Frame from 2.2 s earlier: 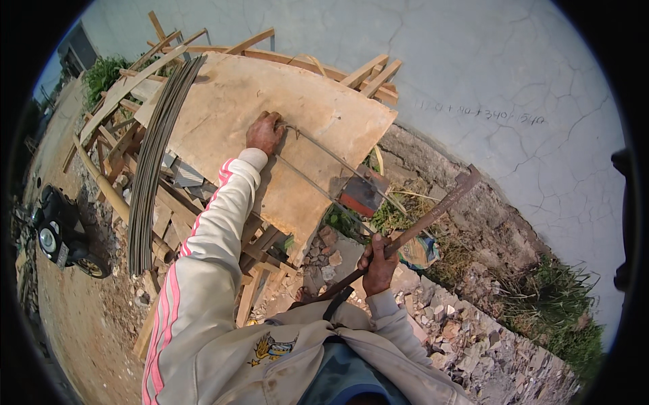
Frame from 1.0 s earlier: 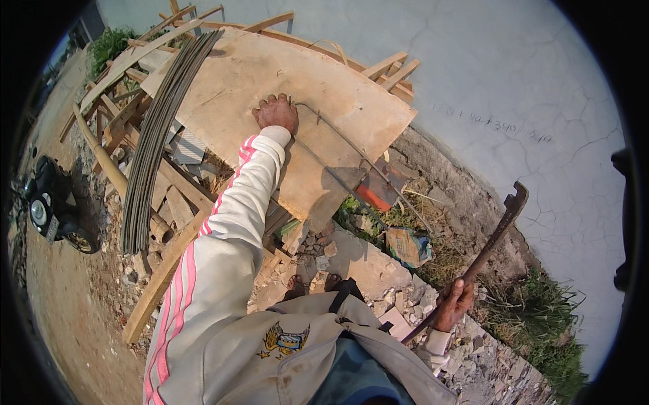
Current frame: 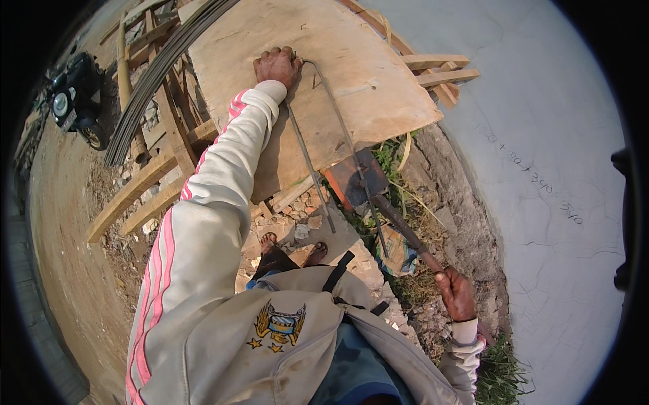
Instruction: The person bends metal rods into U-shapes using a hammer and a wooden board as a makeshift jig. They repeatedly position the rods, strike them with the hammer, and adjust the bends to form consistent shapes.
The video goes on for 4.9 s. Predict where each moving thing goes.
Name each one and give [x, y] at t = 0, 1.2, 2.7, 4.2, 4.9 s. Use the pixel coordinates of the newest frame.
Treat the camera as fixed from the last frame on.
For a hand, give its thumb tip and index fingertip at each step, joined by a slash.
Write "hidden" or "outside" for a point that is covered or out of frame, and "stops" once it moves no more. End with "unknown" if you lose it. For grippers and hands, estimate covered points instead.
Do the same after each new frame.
bent steel rebar rod: [327, 137] [326, 133] [324, 134] [341, 144] [342, 143]
rusty notched rebar bending bar: [434, 265] [444, 229] [444, 233] [386, 304] [385, 317]
left hand: [298, 61]/[290, 58] [302, 60]/[289, 55] [304, 58]/[297, 39] [337, 76]/[332, 63] [338, 78]/[333, 66]
right hand: [439, 274]/[444, 283] [443, 234]/[449, 237] [441, 237]/[453, 243] [380, 299]/[382, 319] [379, 306]/[385, 324]

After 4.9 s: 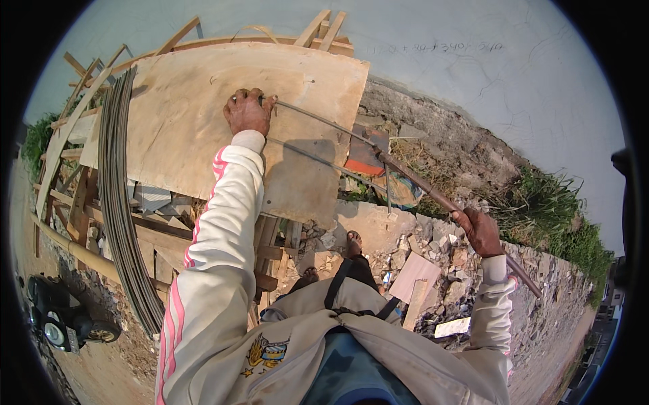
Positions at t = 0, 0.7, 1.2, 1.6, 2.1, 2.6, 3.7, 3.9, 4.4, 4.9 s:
bent steel rebar rod: [319, 142] [318, 136] [320, 132] [322, 134] [318, 133] [309, 134] [291, 139] [286, 145] [293, 145] [298, 143]
rusty notched rebar bending bar: [462, 218] [437, 250] [442, 247] [448, 253] [432, 253] [414, 202] [407, 143] [400, 146] [402, 152] [423, 158]
left hand: [275, 98]/[260, 93] [275, 96]/[261, 92] [276, 96]/[261, 92] [276, 96]/[262, 92] [274, 96]/[261, 90] [245, 103]/[230, 90] [215, 118]/[217, 113] [216, 123]/[211, 119] [226, 120]/[223, 115] [227, 120]/[225, 117]
right hand: [455, 214]/[465, 223] [428, 237]/[436, 251] [433, 239]/[441, 252] [435, 237]/[444, 248] [423, 243]/[429, 255] [397, 203]/[400, 214] [395, 154]/[395, 155] [389, 156]/[389, 156] [389, 158]/[391, 159] [421, 159]/[423, 171]

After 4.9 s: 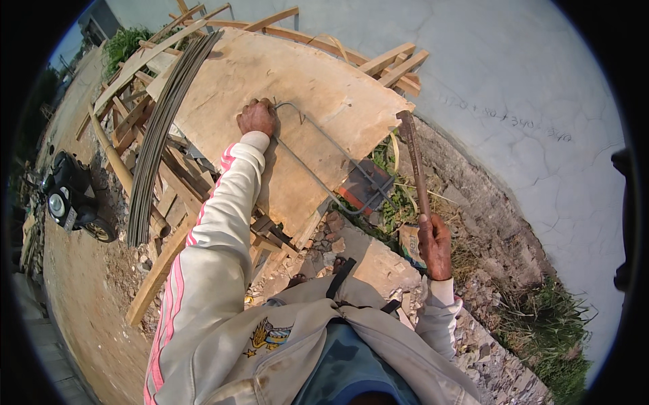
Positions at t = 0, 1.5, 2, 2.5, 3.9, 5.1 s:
bent steel rebar rod: [324, 157] [323, 162] [323, 160] [330, 162] [342, 153] [345, 151]
rusty notched rebar bending bar: [426, 218] [464, 196] [461, 203] [447, 248] [397, 281] [345, 325]
left hand: [271, 111]/[271, 108] [271, 108]/[269, 104] [272, 107]/[266, 103] [289, 104]/[284, 87] [308, 104]/[306, 97] [315, 105]/[312, 97]
right hand: [422, 218]/[421, 230] [461, 203]/[478, 201] [456, 210]/[473, 209] [440, 249]/[451, 257] [388, 359]/[384, 366] outside

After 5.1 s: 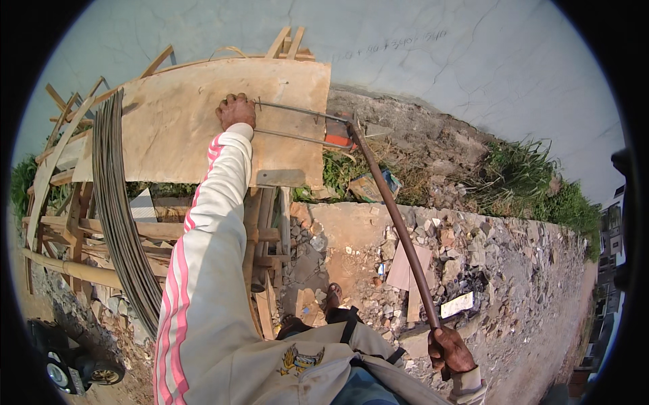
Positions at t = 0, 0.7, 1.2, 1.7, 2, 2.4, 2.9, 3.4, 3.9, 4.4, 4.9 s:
bent steel rebar rod: [296, 124] [287, 119] [288, 121] [288, 121] [288, 121] [294, 121] [286, 126] [286, 127] [290, 125] [283, 121] [327, 108]
rusty notched rebar bending bar: [403, 233] [354, 269] [333, 286] [439, 197] [430, 219] [417, 192] [331, 156] [327, 170] [344, 151] [357, 137] [402, 77]
left hand: [252, 101]/[243, 97] [263, 119]/[255, 112] [252, 156]/[247, 149] [279, 141]/[272, 133] [321, 159]/[318, 144] [324, 133]/[318, 123] [304, 119]/[298, 115] [308, 122]/[301, 114] [308, 125]/[305, 108] [286, 140]/[279, 130] [281, 114]/[272, 107]
right hand: [438, 329]/[431, 343] [357, 342]/[346, 354] [322, 332]/[315, 345] [419, 335]/[414, 338] [418, 255]/[423, 263] [408, 217]/[413, 222] [329, 163]/[332, 149] [327, 177]/[330, 168] [333, 153]/[334, 151] [345, 145]/[346, 144] [386, 79]/[385, 91]

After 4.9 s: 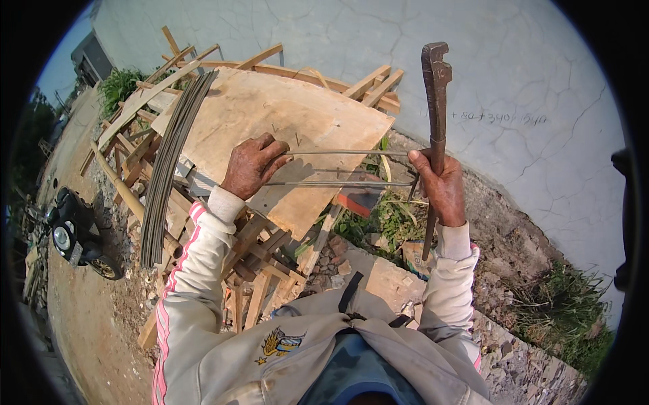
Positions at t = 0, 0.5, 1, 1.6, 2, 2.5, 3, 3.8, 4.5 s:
bent steel rebar rod: [337, 168] [330, 212] [323, 236] [317, 227] [314, 234] [315, 237] [311, 238] [317, 235] [307, 233]
rusty notched rebar bending bar: [437, 157] [416, 186] [387, 178] [396, 189] [403, 201] [414, 194] [409, 235] [424, 224] [449, 194]
left hand: [289, 160]/[284, 151] [285, 223]/[280, 222] [289, 253]/[283, 257] [277, 235]/[263, 232] [262, 260]/[254, 269] [257, 257]/[263, 271] [256, 259]/[262, 271] [251, 261]/[254, 269] [246, 259]/[248, 263]
right hand: [412, 154]/[413, 168] [398, 187]/[394, 188] [375, 185]/[375, 186] [383, 196]/[386, 202] [385, 197]/[390, 205] [401, 199]/[408, 202] [405, 238]/[407, 242] [420, 224]/[423, 232] [433, 197]/[446, 198]

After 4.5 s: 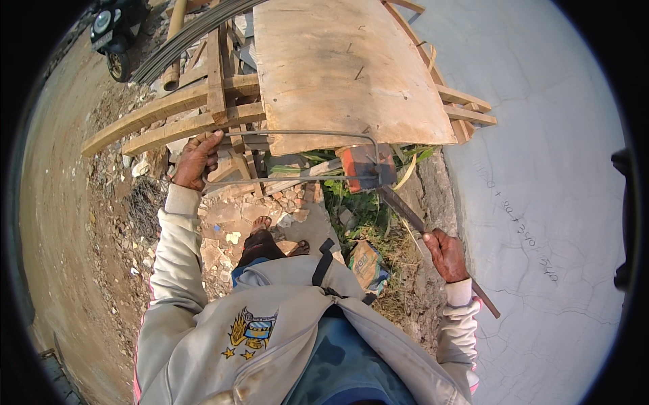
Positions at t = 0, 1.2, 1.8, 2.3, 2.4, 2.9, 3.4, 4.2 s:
rusty notched rebar bending bar: [438, 246] [440, 247] [379, 281] [350, 286] [348, 287] [359, 281] [353, 284] [300, 308]
left hand: [218, 134]/[217, 139] [221, 133]/[217, 141] [227, 137]/[224, 145] [239, 143]/[235, 153] [240, 142]/[235, 154] [240, 136]/[235, 146] [241, 130]/[237, 138] [248, 133]/[243, 141]
right hand: [424, 234]/[433, 246] [420, 233]/[433, 243] [377, 256]/[380, 272] [353, 259]/[356, 270] [347, 269]/[354, 278] [319, 359]/[306, 371] [318, 359]/[306, 375] [253, 370]/[242, 372]

